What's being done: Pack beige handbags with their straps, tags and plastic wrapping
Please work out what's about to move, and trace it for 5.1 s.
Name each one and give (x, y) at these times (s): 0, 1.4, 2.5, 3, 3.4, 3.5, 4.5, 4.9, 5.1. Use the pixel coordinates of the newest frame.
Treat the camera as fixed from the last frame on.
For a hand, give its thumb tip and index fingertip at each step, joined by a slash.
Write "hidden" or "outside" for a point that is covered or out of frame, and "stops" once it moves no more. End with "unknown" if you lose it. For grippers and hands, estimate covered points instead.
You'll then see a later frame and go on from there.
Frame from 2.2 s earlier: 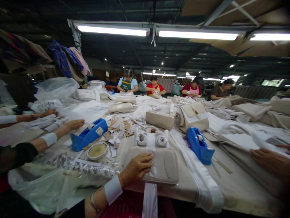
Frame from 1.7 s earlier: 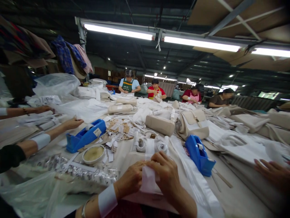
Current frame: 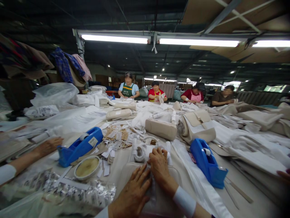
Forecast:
left hand: (143, 198)/(155, 179) (148, 181)/(154, 167) (149, 175)/(154, 167) unknown
right hand: (150, 160)/(149, 160) (167, 157)/(157, 160) (221, 157)/(218, 158) (232, 160)/(230, 156) (228, 180)/(225, 182) (231, 183)/(228, 186) (152, 153)/(150, 155) (150, 152)/(150, 153) (148, 152)/(146, 150)

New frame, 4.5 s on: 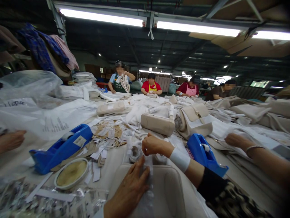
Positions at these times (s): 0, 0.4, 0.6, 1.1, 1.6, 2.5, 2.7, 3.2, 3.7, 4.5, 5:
beige handbag with wrapped straps: (150, 188) (150, 188) (150, 188) (150, 188) (150, 188) (150, 188) (150, 188) (150, 188) (150, 188) (150, 188) (147, 180)
translucent plastic wrapping band: (148, 174) (148, 173) (148, 173) (148, 171) (148, 169) (150, 164) (151, 166) (148, 173) (147, 173) (147, 172) (145, 172)
left hand: (143, 184)/(150, 170) (144, 184)/(152, 169) (144, 184)/(151, 169) (143, 182)/(151, 170) (143, 180)/(151, 169) (146, 181)/(151, 168) (148, 182)/(152, 169) (143, 183)/(152, 169) (144, 184)/(150, 170) (143, 184)/(151, 169) (124, 167)/(123, 154)
right hand: (149, 153)/(147, 155) (147, 152)/(146, 153) (144, 151)/(142, 149) (150, 136)/(151, 133) (191, 160)/(191, 164) (227, 159)/(227, 158) (230, 172)/(228, 174) (194, 162)/(194, 166) (148, 155)/(148, 157) (150, 138)/(148, 135) (169, 165)/(173, 156)

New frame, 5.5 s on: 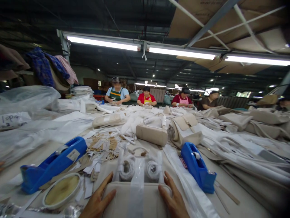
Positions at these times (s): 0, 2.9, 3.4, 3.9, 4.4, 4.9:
beige handbag with wrapped straps: (137, 199) hidden (129, 164) (136, 186) (141, 190) (148, 200)
white foam wrapping strip: hidden hidden (131, 120) (171, 178) (168, 183) (191, 206)
right hand: (162, 185)/(166, 173) (116, 131)/(119, 129) (141, 128)/(137, 127) (182, 208)/(176, 200) (167, 177)/(166, 159) (189, 186)/(182, 166)

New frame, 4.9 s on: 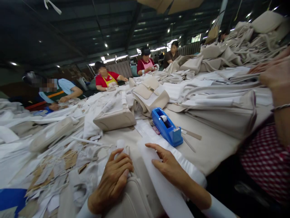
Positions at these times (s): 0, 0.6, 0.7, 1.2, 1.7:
beige handbag with wrapped straps: (120, 203) (118, 198) (120, 198) (118, 208) (116, 211)
white foam wrapping strip: (159, 182) (149, 193) (150, 195) (151, 202) (148, 198)
left hand: (127, 169)/(133, 177) (126, 170)/(131, 178) (126, 170)/(131, 178) (134, 172)/(140, 175) (135, 172)/(138, 179)
right hand: (155, 161)/(146, 145) (135, 175)/(124, 162) (131, 172)/(123, 161) (170, 204)/(150, 185) (161, 202)/(154, 197)

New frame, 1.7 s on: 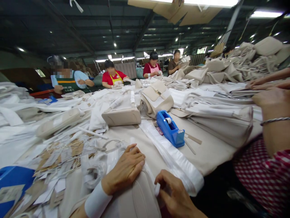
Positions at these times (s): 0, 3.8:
beige handbag with wrapped straps: (125, 194) outside
left hand: (144, 162)/(145, 170) (55, 154)/(61, 142)
right hand: (164, 192)/(158, 187) (69, 166)/(65, 158)

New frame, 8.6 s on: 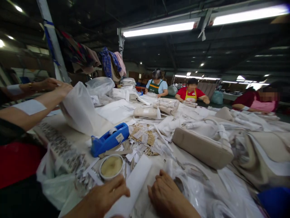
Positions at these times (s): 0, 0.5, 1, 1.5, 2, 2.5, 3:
beige handbag with wrapped straps: (174, 206) (174, 214) (174, 202) (174, 203) (172, 215) (165, 212) (168, 215)
white foam wrapping strip: (132, 187) (141, 191) (138, 212) (146, 211) (142, 210) (145, 208) (148, 206)
left hand: (121, 201)/(130, 193) (135, 190)/(140, 165) (144, 203)/(150, 178) (161, 195)/(166, 178) outside outside/(147, 217) outside
right hand: (152, 189)/(152, 192) (152, 184)/(157, 198) (158, 182)/(163, 199) (155, 183)/(160, 198) (153, 183)/(159, 200) (146, 196)/(154, 203) (146, 191)/(152, 196)

